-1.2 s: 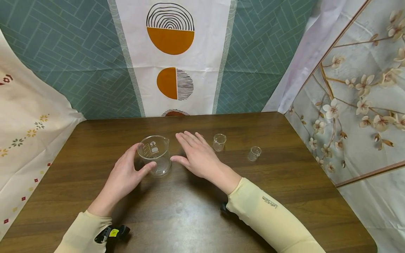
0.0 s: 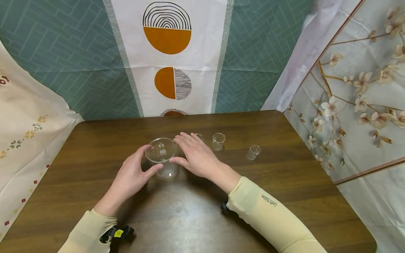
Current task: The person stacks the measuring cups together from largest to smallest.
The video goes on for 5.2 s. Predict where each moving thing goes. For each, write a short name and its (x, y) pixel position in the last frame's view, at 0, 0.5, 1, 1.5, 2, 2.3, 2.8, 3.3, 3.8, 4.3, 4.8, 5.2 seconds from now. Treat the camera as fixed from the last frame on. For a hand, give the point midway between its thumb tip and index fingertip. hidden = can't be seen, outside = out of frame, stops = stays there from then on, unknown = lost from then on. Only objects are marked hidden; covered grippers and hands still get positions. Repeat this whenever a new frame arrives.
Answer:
large glass beaker: (163, 158) (172, 161) (179, 163) (185, 165) (187, 165) stops
left hand: (154, 156) (162, 158) (171, 160) (177, 162) (180, 163) stops
right hand: (171, 149) (178, 152) (186, 155) (191, 157) (194, 158) (194, 159) (197, 159) (205, 144) (201, 139) (196, 138) (194, 140) (192, 141)

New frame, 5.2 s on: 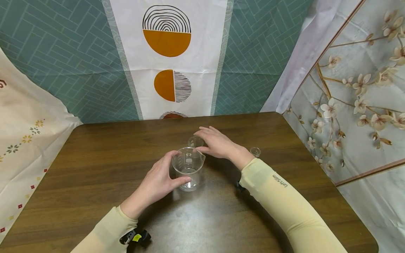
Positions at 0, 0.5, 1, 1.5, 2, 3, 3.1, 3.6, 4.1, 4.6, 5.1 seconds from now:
medium glass beaker: (196, 145) (196, 145) (197, 142) (201, 139) (204, 137) (203, 136) (202, 137) (193, 149) (190, 158) (189, 159) (189, 161)
right hand: (192, 143) (192, 144) (194, 141) (198, 137) (201, 134) (199, 135) (198, 137) (189, 148) (186, 158) (185, 161) (184, 162)

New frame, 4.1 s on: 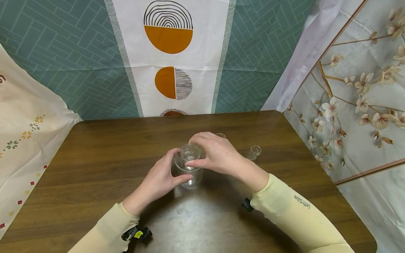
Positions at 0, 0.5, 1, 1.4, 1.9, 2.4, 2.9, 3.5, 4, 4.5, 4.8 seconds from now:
medium glass beaker: (191, 155) (190, 157) (190, 159) (189, 160) (189, 162) (188, 163) (188, 165) stops
right hand: (187, 156) (186, 159) (185, 160) (186, 162) (186, 164) (186, 166) stops

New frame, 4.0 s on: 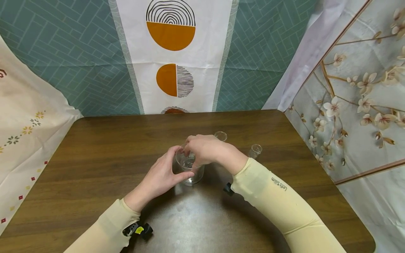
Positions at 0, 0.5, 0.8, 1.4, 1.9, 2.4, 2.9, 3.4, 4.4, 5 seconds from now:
right hand: (187, 164) (188, 163) (190, 163) (189, 157) (198, 136) (210, 131) (217, 136) stops

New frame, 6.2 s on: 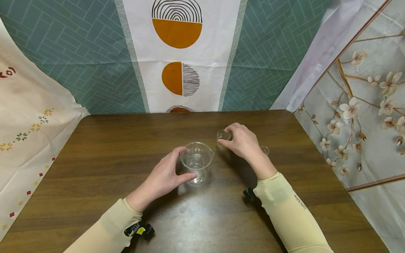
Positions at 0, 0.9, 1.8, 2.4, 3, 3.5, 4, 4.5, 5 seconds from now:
small glass beaker: (223, 138) (218, 131) (203, 143) (197, 153) (196, 156) stops
right hand: (220, 137) (215, 131) (200, 144) (193, 152) (192, 158) stops

